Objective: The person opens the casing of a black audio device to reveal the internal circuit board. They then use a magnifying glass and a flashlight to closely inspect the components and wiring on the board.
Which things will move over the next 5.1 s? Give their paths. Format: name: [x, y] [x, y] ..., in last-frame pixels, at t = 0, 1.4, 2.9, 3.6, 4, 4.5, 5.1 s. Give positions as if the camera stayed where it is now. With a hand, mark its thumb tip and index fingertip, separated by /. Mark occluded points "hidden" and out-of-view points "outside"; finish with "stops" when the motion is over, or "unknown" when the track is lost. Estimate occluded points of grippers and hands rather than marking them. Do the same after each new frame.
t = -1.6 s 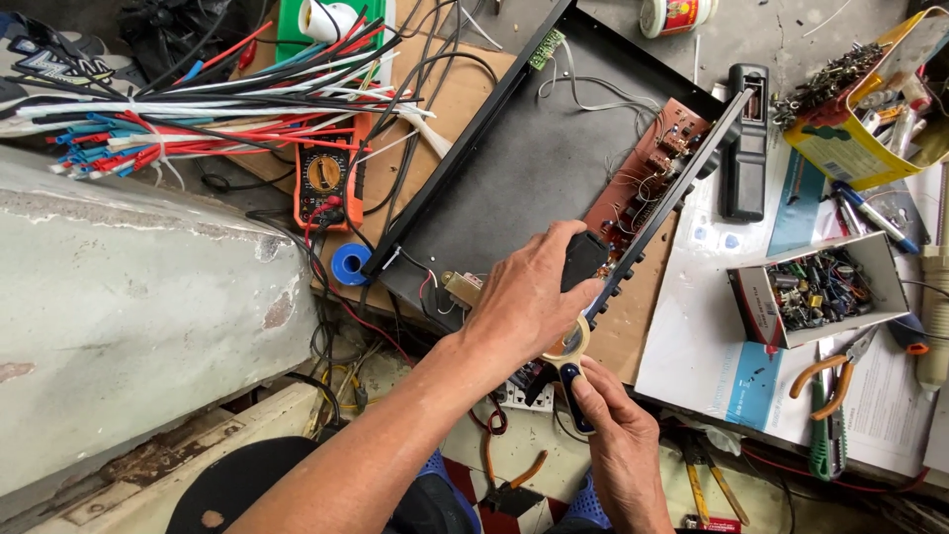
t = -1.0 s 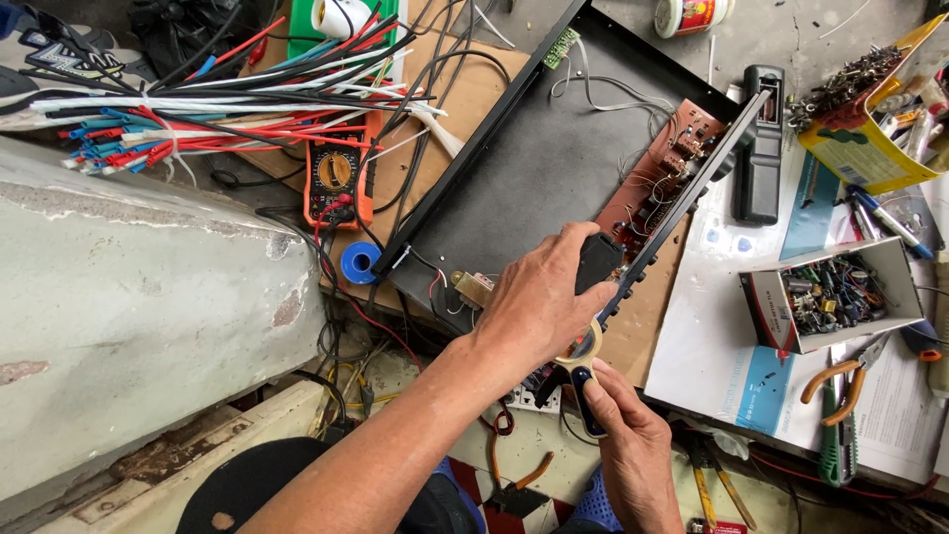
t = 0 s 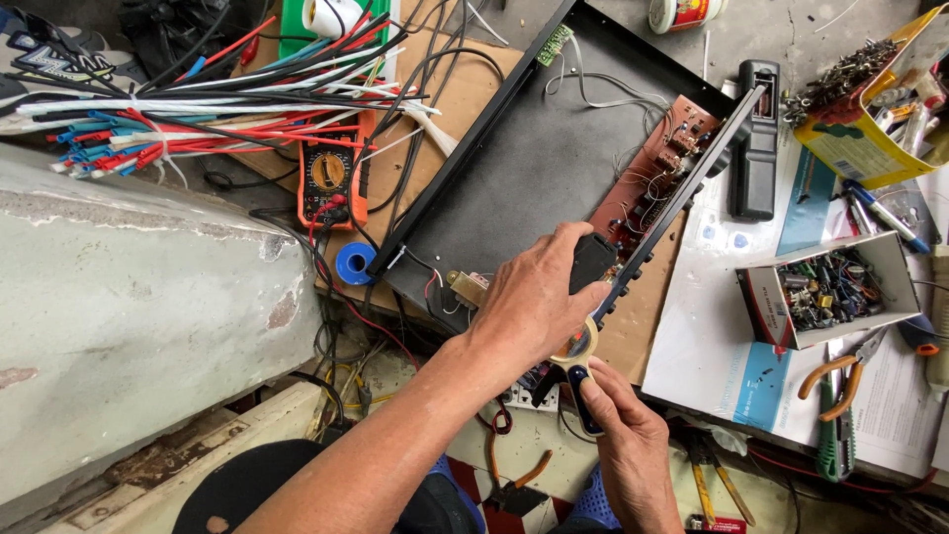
left hand: [604, 288]/[588, 235] [598, 287]/[576, 233] [590, 281]/[566, 233] [591, 283]/[567, 231] [598, 283]/[574, 230] stops

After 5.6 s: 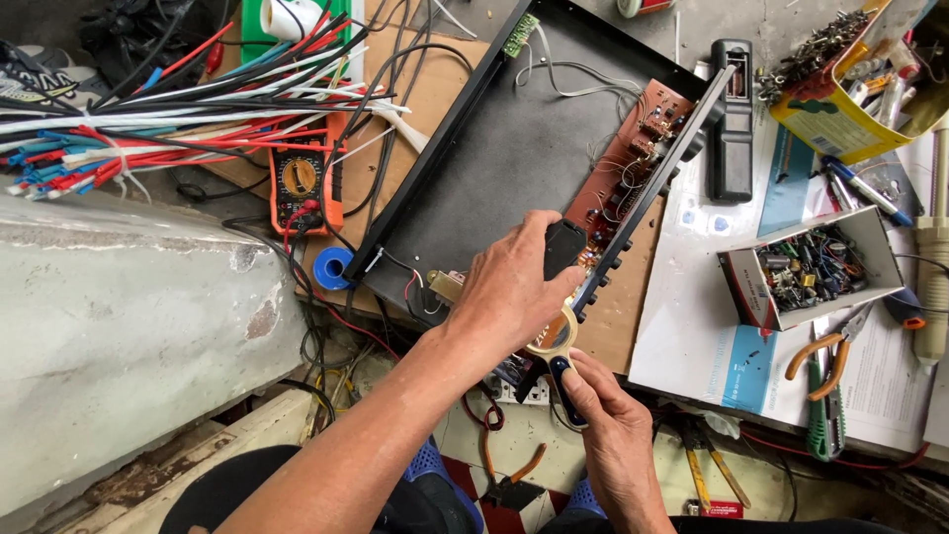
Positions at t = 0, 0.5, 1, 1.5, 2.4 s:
black flashlight: [562, 248] [562, 248] [558, 250] [548, 247] [516, 282]
cream magnifying glass with dark blue handle: [559, 362] [559, 361] [558, 360] [566, 356] [576, 351]
left hand: [580, 272]/[554, 219] [579, 272]/[552, 219] [573, 274]/[548, 222] [563, 270]/[537, 221] [521, 308]/[504, 263]

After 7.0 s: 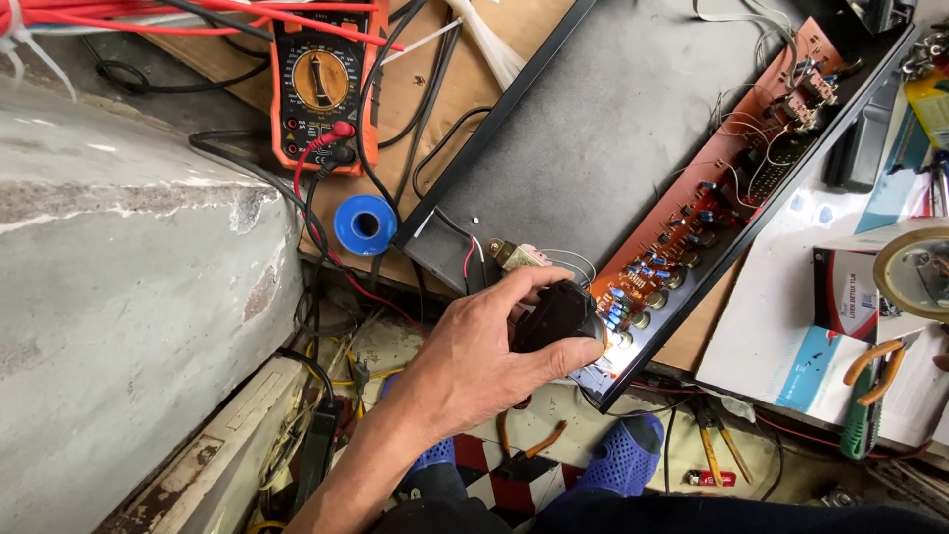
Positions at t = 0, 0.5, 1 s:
black flashlight: [558, 317] [544, 322] [538, 346]
left hand: [591, 349]/[577, 290] [578, 352]/[562, 289] [577, 378]/[551, 312]

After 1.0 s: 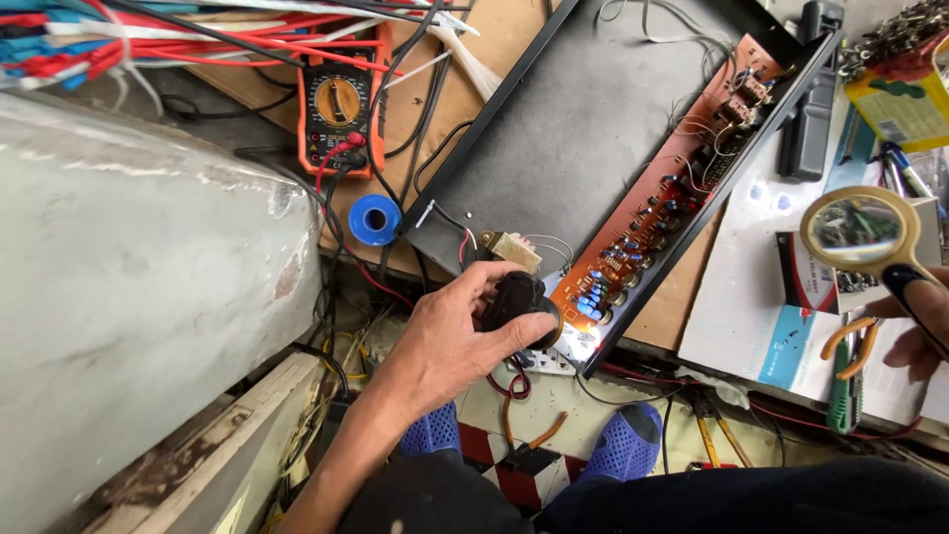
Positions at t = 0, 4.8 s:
black flashlight: [519, 306] [543, 294]
left hand: [548, 322]/[532, 283] [556, 312]/[563, 263]

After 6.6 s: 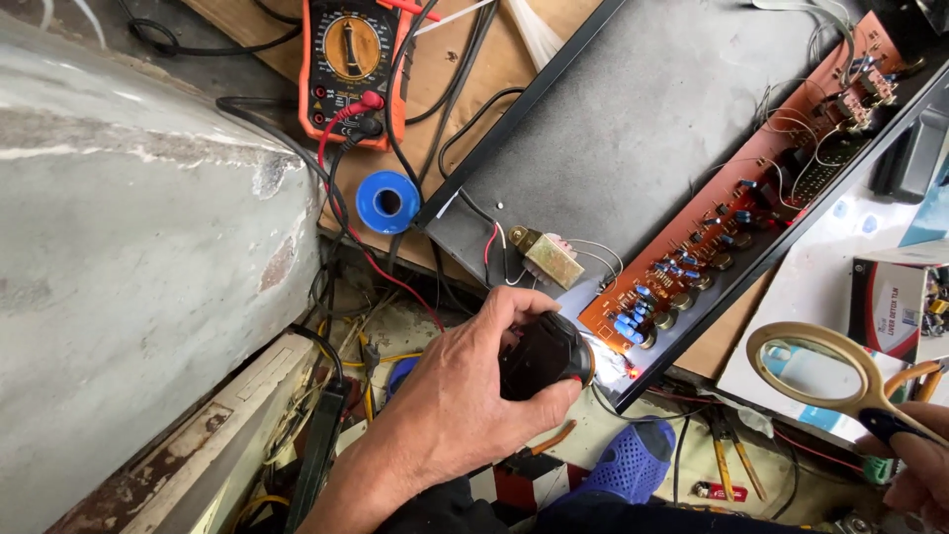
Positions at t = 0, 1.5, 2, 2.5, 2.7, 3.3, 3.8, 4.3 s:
black flashlight: [547, 357] outside outside [497, 510] [489, 520] outside [644, 428] [646, 274]
cream magnifying glass with dark blue handle: [866, 408] outside outside outside outside outside outside [874, 393]
left hand: [567, 390]/[552, 321] outside outside/[544, 515] [519, 533]/[476, 475] outside/[470, 483] outside outside/[655, 340] [697, 317]/[663, 209]
right hand: [892, 421]/[882, 407] outside outside outside outside outside outside [871, 419]/[839, 394]

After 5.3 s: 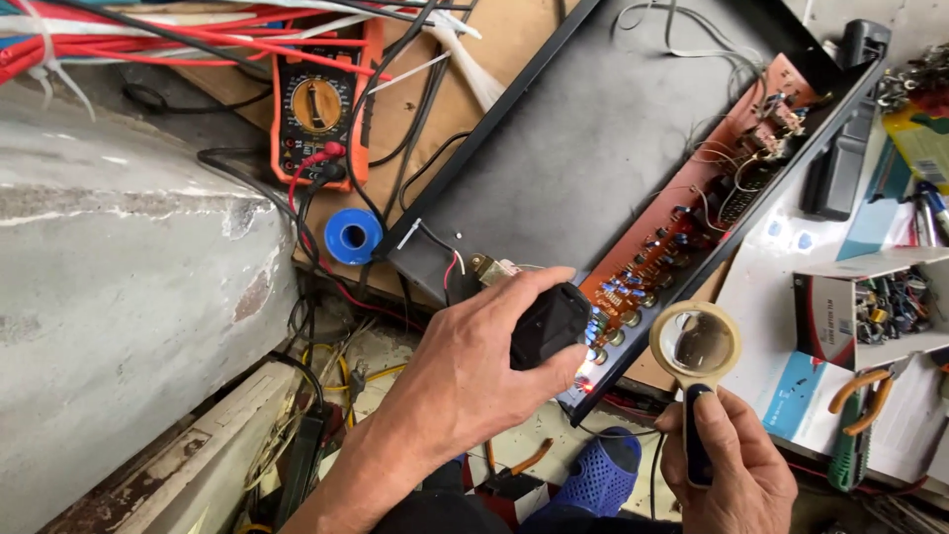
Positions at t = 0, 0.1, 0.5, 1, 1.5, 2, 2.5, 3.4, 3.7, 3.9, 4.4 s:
black flashlight: [552, 326] [549, 330] [543, 334] [551, 320] [558, 312] [570, 314] [597, 303] [622, 284] [653, 275] [662, 272] [674, 261]
cream magnifying glass with dark blue handle: [698, 387] [698, 385] [696, 386] [703, 382] [713, 381] [723, 385] [737, 392] [738, 391] [738, 390] [744, 393] [746, 394]
left hand: [576, 350]/[571, 277] [570, 354]/[567, 281] [564, 359]/[561, 286] [571, 344]/[570, 278] [582, 340]/[575, 266] [598, 341]/[586, 267] [631, 336]/[614, 253] [656, 323]/[636, 225] [689, 314]/[668, 207] [698, 316]/[676, 203] [706, 302]/[693, 197]
right hand: [707, 392]/[688, 386] [706, 390]/[688, 385] [708, 392]/[687, 388] [724, 393]/[693, 389] [738, 392]/[704, 392] [749, 395]/[717, 388] [765, 404]/[726, 394] [765, 402]/[727, 393] [764, 401]/[726, 388] [771, 403]/[730, 389] [767, 407]/[733, 395]

